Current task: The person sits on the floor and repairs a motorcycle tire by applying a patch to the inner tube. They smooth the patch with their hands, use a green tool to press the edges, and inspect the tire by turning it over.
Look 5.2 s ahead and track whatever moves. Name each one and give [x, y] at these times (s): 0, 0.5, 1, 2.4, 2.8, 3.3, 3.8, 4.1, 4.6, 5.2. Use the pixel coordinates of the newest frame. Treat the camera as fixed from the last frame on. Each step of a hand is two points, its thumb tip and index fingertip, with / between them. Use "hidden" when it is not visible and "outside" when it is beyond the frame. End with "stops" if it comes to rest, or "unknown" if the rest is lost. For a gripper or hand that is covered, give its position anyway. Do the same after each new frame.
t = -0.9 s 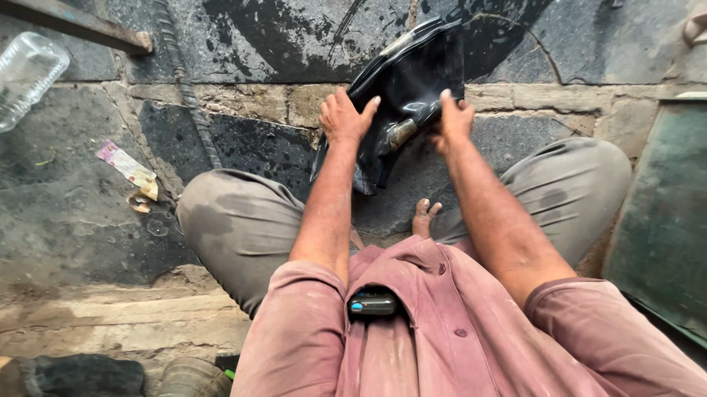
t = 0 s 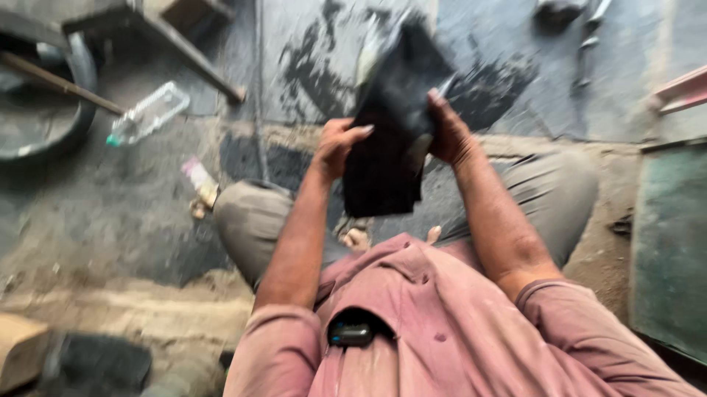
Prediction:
black rubber inner tube: [395, 121] [386, 128] [401, 110] [407, 145] [408, 144] [401, 148] [399, 145] [400, 146] [408, 147] [401, 136]
left hand: [367, 131]/[372, 132] [360, 95]/[367, 104] [374, 123]/[362, 116] [392, 107]/[371, 124] [388, 101]/[359, 107] [380, 103]/[357, 106] [378, 103]/[356, 107] [379, 102]/[357, 109] [389, 107]/[362, 113] [388, 143]/[356, 147]
right hand: [433, 95]/[406, 99] [413, 96]/[407, 96] [411, 141]/[409, 115] [414, 114]/[429, 102] [419, 111]/[429, 94] [415, 107]/[424, 93] [413, 109]/[421, 95] [413, 108]/[422, 96] [417, 109]/[425, 98] [421, 109]/[430, 120]

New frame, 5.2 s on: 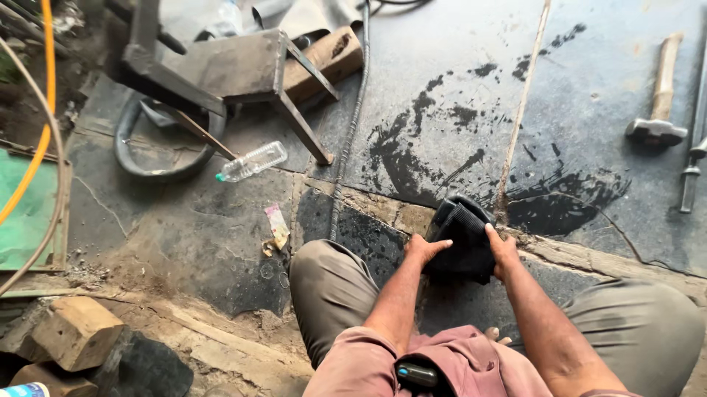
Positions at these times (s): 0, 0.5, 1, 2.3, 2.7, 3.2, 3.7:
black rubber inner tube: [462, 238] [441, 218] [452, 173] [627, 225] [652, 259] [652, 259] hidden
left hand: [449, 244]/[418, 237] [429, 208]/[416, 213] [449, 195]/[431, 194] [466, 250]/[457, 227] [373, 235]/[363, 208] [325, 239]/[317, 217] [342, 231]/[339, 216]
right hand: [488, 223]/[494, 233] [465, 219]/[458, 226] [496, 199]/[469, 191] [690, 240]/[699, 241] [565, 235]/[585, 233] [499, 239]/[527, 232] [488, 254]/[520, 246]

